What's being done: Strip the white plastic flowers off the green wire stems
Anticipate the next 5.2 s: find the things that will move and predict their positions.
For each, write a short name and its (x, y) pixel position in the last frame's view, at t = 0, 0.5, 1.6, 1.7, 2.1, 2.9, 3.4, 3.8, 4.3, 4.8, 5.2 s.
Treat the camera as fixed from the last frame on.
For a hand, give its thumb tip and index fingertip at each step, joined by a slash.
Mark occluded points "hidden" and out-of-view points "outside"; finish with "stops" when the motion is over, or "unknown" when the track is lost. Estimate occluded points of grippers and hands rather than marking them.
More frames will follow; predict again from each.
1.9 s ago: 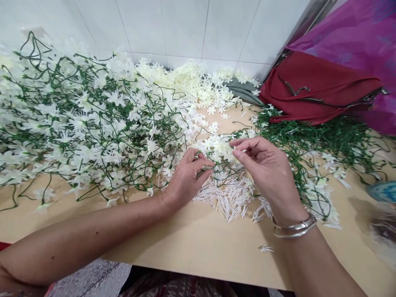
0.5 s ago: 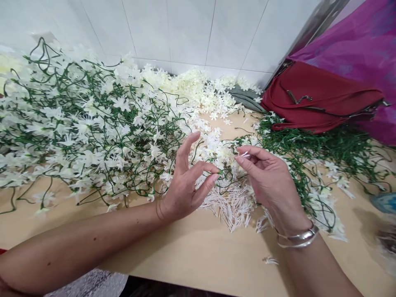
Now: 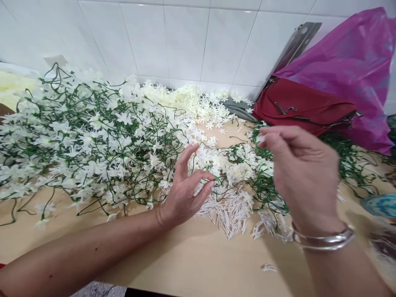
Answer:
small white plastic stamen: (261, 139) hidden (241, 167) (241, 168) (234, 170) (240, 169) (234, 172) (234, 169) stops
small white plastic flower: hidden hidden hidden hidden hidden (226, 157) (231, 168) (233, 168) stops
left hand: (208, 180)/(212, 179) (209, 181)/(213, 180) (213, 179)/(216, 178) (218, 174)/(217, 173) (217, 168)/(216, 168) (223, 155)/(225, 156) (238, 167)/(231, 174) (233, 171)/(235, 171) (232, 169)/(229, 175) (235, 177)/(236, 176) (235, 177)/(236, 176)

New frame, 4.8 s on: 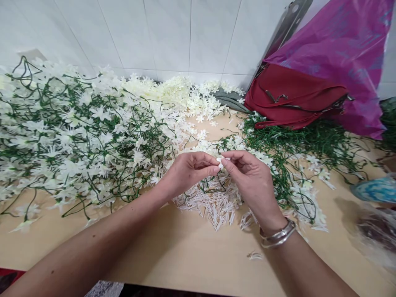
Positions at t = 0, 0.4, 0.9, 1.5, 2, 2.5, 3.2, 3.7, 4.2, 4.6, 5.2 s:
small white plastic stamen: (221, 162) (221, 162) (220, 163) (237, 152) (223, 158) (222, 162) (222, 164) hidden hidden hidden hidden
small white plastic flower: (220, 163) (220, 163) (218, 164) (212, 159) (209, 159) (220, 165) (221, 166) (199, 148) (199, 154) (201, 151) (210, 160)
left hand: (220, 170)/(222, 169) (220, 170)/(221, 169) (219, 168)/(217, 170) (212, 161)/(209, 163) (210, 160)/(205, 161) (220, 165)/(221, 167) (218, 164)/(215, 168) (195, 146)/(193, 145) (204, 158)/(207, 145) (207, 154)/(212, 145) (211, 164)/(226, 149)
right hand: (223, 160)/(221, 156) (222, 160)/(227, 162) (220, 163)/(222, 163) (239, 150)/(237, 150) (224, 159)/(223, 154) (223, 160)/(223, 166) (226, 158)/(227, 170) (219, 173)/(211, 175) (225, 178)/(222, 181) (227, 160)/(230, 160) (213, 167)/(219, 163)

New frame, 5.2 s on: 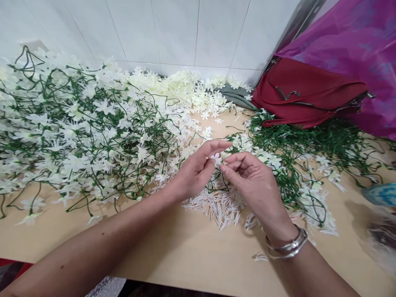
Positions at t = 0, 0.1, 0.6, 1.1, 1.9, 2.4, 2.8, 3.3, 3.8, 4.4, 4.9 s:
small white plastic flower: (216, 158) (220, 160) (223, 168) (227, 157) (230, 160) (243, 152) (240, 154) (238, 155) (238, 155) (235, 159) (230, 162)
green wire stem: (213, 179) (213, 179) (213, 179) (213, 179) (213, 179) (213, 179) (213, 179) (213, 179) (211, 168) (212, 168) (215, 175)
left hand: (217, 162)/(234, 147) (219, 164)/(239, 149) (225, 167)/(251, 147) (225, 161)/(227, 158) (228, 163)/(231, 161) (213, 152)/(220, 152) (200, 158)/(201, 161) (199, 151)/(207, 150) (213, 145)/(208, 144) (214, 149)/(222, 143) (221, 157)/(222, 164)
right hand: (220, 165)/(225, 161) (219, 165)/(227, 160) (220, 163)/(221, 162) (228, 157)/(231, 157) (232, 157)/(233, 155) (247, 148)/(246, 150) (243, 149)/(243, 152) (239, 151)/(241, 154) (237, 152)/(240, 156) (235, 155)/(236, 158) (230, 159)/(232, 162)

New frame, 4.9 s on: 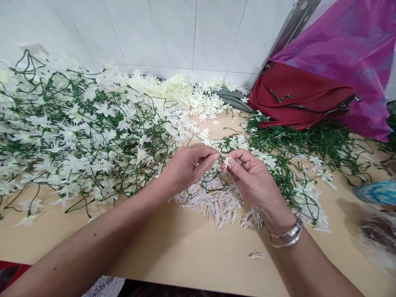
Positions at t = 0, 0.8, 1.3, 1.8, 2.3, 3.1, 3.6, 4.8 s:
green wire stem: (213, 175) (214, 177) (214, 177) (211, 178) (211, 179) (210, 180) (210, 180) (207, 182)
left hand: (218, 157)/(220, 164) (218, 160)/(220, 171) (220, 162)/(219, 173) (220, 162)/(221, 173) (220, 162)/(221, 172) (220, 162)/(218, 175) stops
right hand: (227, 159)/(228, 162) (228, 160)/(228, 162) (224, 161)/(224, 163) (221, 159)/(222, 163) (221, 160)/(223, 161) (221, 163)/(225, 163) (220, 165)/(226, 168) (223, 159)/(219, 159)

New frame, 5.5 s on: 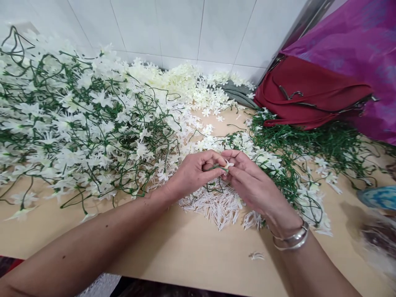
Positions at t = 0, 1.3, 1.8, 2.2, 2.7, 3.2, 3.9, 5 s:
small white plastic flower: (228, 167) (235, 163) (227, 160) (233, 158) (244, 152) (237, 159) hidden (227, 160)
green wire stem: (212, 181) (212, 176) (218, 172) (221, 178) (217, 177) (219, 175) (211, 176) (212, 178)
left hand: (223, 170)/(224, 168) (216, 152)/(213, 159) (221, 169)/(222, 163) (220, 160)/(222, 159) (218, 178)/(216, 173) (219, 162)/(224, 163) (221, 151)/(222, 148) (225, 160)/(222, 163)
right hand: (224, 164)/(222, 155) (231, 161)/(236, 163) (225, 160)/(228, 164) (228, 157)/(232, 158) (244, 153)/(247, 152) (237, 158)/(240, 160) (217, 173)/(213, 178) (227, 160)/(229, 162)

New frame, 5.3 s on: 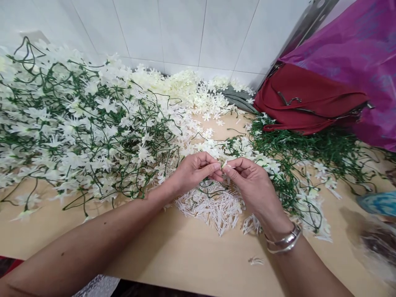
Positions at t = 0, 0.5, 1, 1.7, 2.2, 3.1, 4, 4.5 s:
small white plastic flower: hidden hidden hidden hidden (207, 145) (217, 152) (218, 157) (226, 162)
left hand: (222, 167)/(219, 169) (221, 166)/(216, 168) (219, 163)/(218, 166) (221, 164)/(219, 168) (200, 138)/(204, 139) (213, 151)/(212, 153) (217, 155)/(217, 156) (225, 165)/(227, 165)
right hand: (222, 166)/(225, 169) (220, 164)/(223, 168) (225, 166)/(227, 161) (221, 165)/(224, 166) (230, 172)/(228, 171) (236, 162)/(234, 164) (231, 164)/(226, 160) (225, 167)/(230, 166)

